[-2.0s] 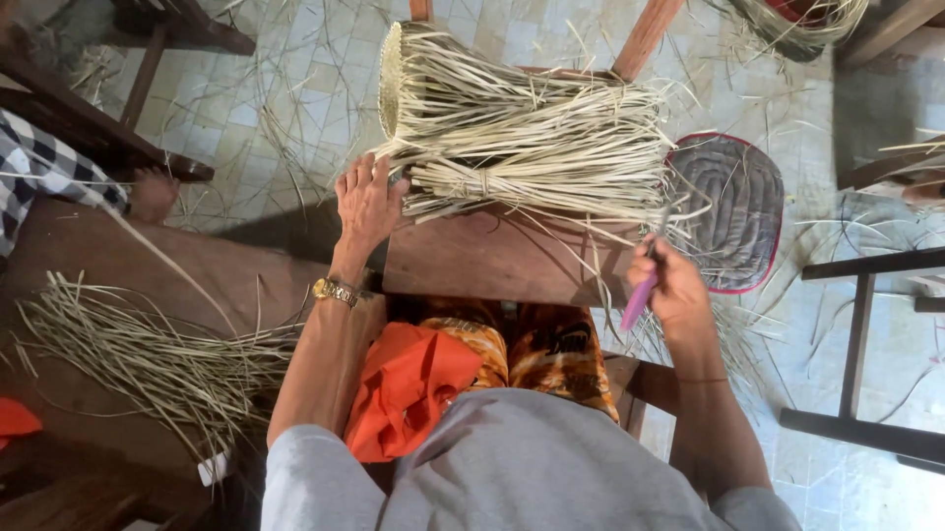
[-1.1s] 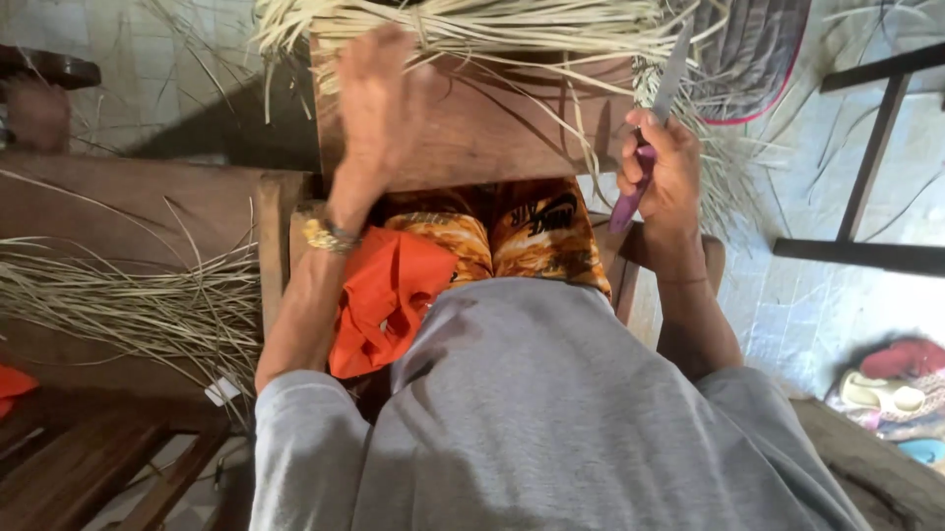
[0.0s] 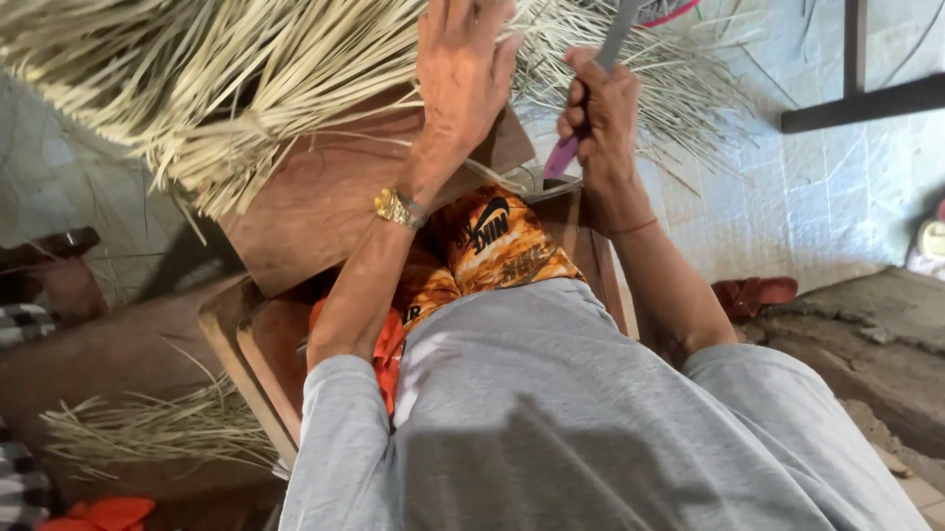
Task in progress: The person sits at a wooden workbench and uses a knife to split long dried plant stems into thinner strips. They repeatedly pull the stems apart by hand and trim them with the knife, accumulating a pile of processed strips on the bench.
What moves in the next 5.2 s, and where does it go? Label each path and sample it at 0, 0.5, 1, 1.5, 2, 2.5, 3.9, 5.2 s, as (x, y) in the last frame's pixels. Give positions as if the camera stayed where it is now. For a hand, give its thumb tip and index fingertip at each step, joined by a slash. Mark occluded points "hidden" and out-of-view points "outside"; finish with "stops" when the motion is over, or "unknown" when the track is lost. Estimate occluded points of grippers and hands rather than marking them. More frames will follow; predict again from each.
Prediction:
knife with purple handle: (596, 77) (594, 76) (583, 76) (602, 75) (627, 71) (656, 46) (744, 30) (597, 91)
few long dried plant strips: hidden hidden hidden (403, 124) (511, 70) (482, 77) (498, 59) (376, 86)
left hand: (521, 26)/(505, 10) (515, 20)/(509, 34) (524, 45)/(517, 49) (518, 88)/(516, 91) (497, 103)/(478, 61) (452, 113)/(420, 75) (305, 94)/(315, 96) (351, 138)/(359, 137)
right hand: (572, 57)/(567, 60) (572, 53)/(563, 60) (568, 46)/(550, 53) (580, 42)/(575, 49) (608, 23)/(602, 46) (644, 11)/(630, 38) outside/(743, 2) (559, 76)/(553, 89)

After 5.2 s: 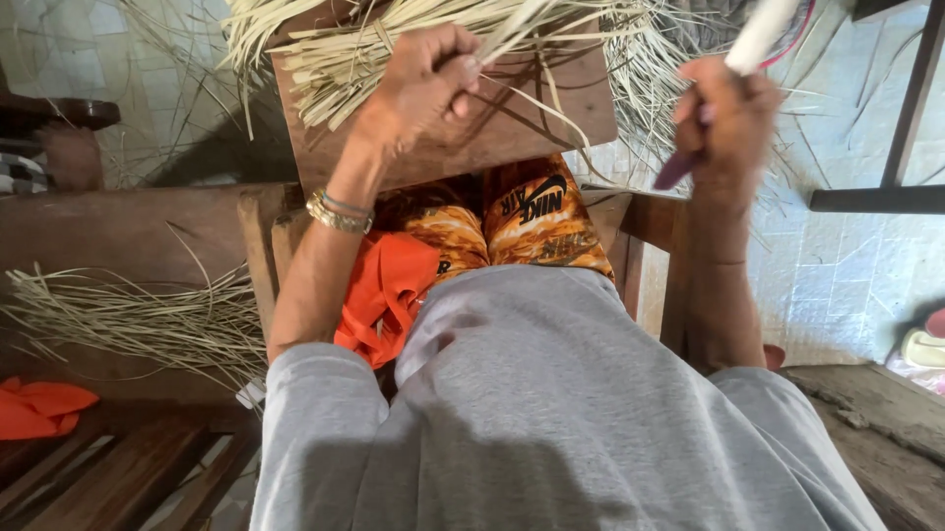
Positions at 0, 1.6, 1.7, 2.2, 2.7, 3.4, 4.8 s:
knife with purple handle: (727, 89) hidden hidden (579, 168) (575, 172) (525, 159) (658, 114)
few long dried plant strips: (520, 22) (468, 80) (480, 85) (521, 92) (521, 96) (556, 103) (506, 95)
left hand: (474, 67)/(484, 67) (426, 151)/(433, 157) (438, 155)/(446, 164) (483, 157)/(491, 169) (483, 162)/(491, 172) (506, 166)/(513, 186) (340, 131)/(345, 126)

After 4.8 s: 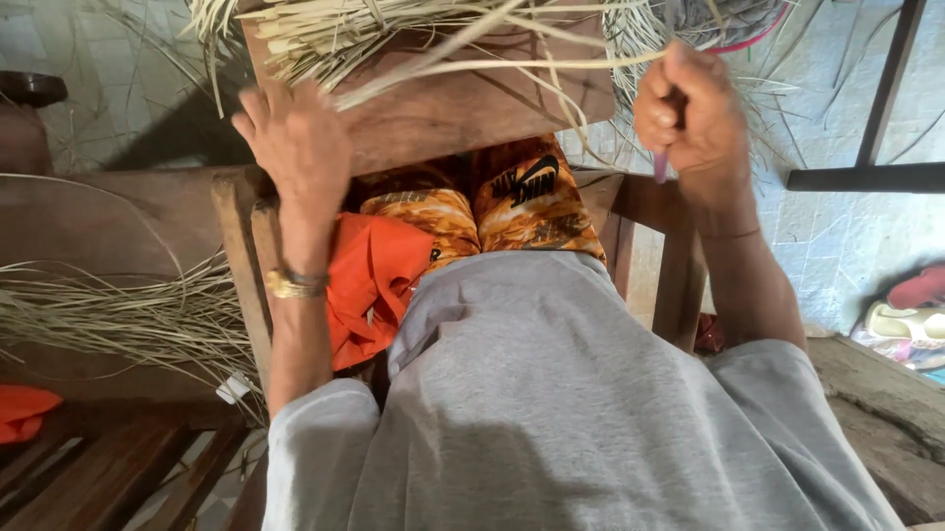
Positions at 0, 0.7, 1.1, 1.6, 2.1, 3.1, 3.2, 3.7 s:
knife with purple handle: (667, 81) (597, 84) (621, 79) (552, 102) (581, 94) (545, 116) (554, 108) (618, 100)
few long dried plant strips: (502, 62) (542, 93) (490, 86) (546, 92) (512, 104) (537, 111) (524, 116) (497, 98)
left hand: (319, 102)/(324, 96) (448, 116)/(486, 116) (333, 106)/(348, 118) (534, 104)/(532, 116) (424, 109)/(441, 123) (519, 108)/(520, 128) (488, 110)/(500, 126) (352, 97)/(364, 108)
right hand: (680, 53)/(663, 99) (602, 79)/(595, 119) (629, 67)/(615, 113) (558, 103)/(557, 137) (586, 86)/(585, 133) (551, 115)/(552, 148) (559, 114)/(558, 151) (628, 93)/(617, 143)

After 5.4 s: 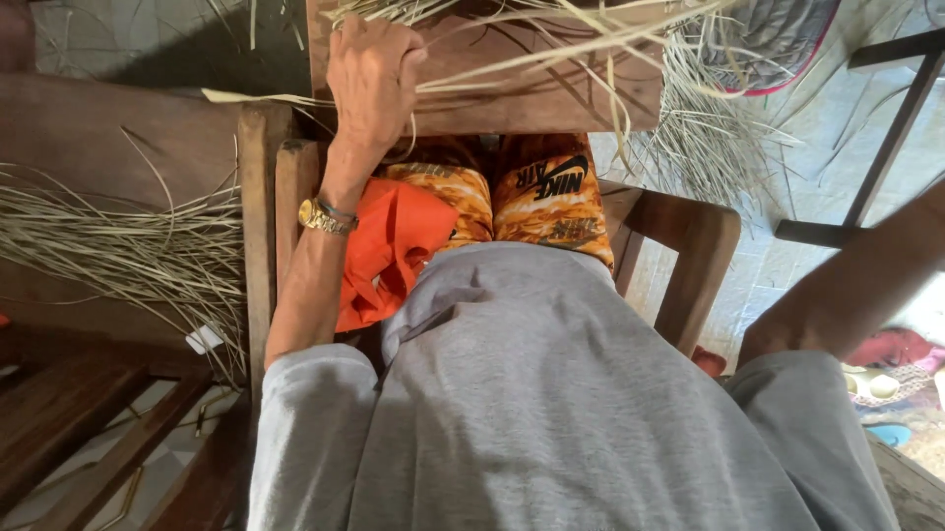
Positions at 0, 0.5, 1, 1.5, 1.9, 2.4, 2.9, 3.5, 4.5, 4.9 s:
knife with purple handle: hidden (609, 73) (822, 42) (684, 72) (568, 98) (572, 106) (526, 96) (538, 83) (626, 96) (624, 106)
few long dried plant strips: (554, 55) (536, 66) (542, 73) (458, 34) (505, 56) (506, 62) (548, 67) (516, 91) (625, 96) (583, 106)
left hand: (412, 42)/(414, 61) (513, 69)/(510, 74) (410, 55)/(410, 72) (416, 69)/(424, 65) (470, 83)/(465, 84) (479, 83)/(474, 83) (492, 96)/(499, 105) (474, 83)/(481, 86) (617, 105)/(606, 95) (528, 102)/(528, 116)

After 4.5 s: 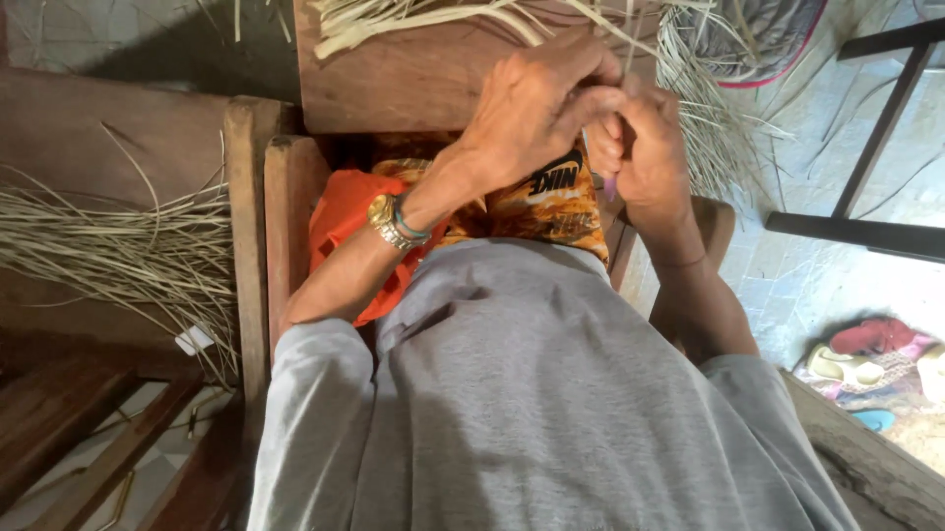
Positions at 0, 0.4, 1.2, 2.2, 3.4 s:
knife with purple handle: (623, 86) (622, 96) (610, 91) (588, 99) (587, 94)
few long dried plant strips: (623, 86) (580, 96) (557, 86) (584, 100) (587, 86)
left hand: (615, 94)/(604, 84) (524, 92)/(524, 107) (479, 81)/(482, 102) (563, 88)/(559, 80) (576, 83)/(561, 102)
right hand: (624, 94)/(608, 137) (633, 99)/(617, 148) (633, 90)/(618, 138) (598, 104)/(592, 149) (589, 100)/(586, 144)

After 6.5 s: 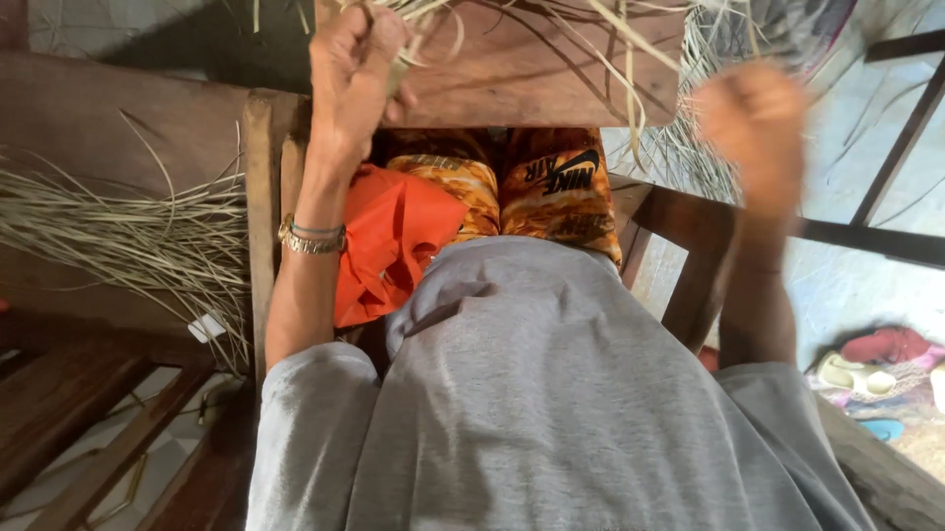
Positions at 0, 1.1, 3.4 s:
few long dried plant strips: (421, 22) (547, 74) (599, 26)
left hand: (394, 23)/(404, 42) (504, 115)/(502, 124) (296, 50)/(313, 31)
right hand: (713, 87)/(712, 89) (595, 68)/(597, 96) (876, 30)/(904, 42)

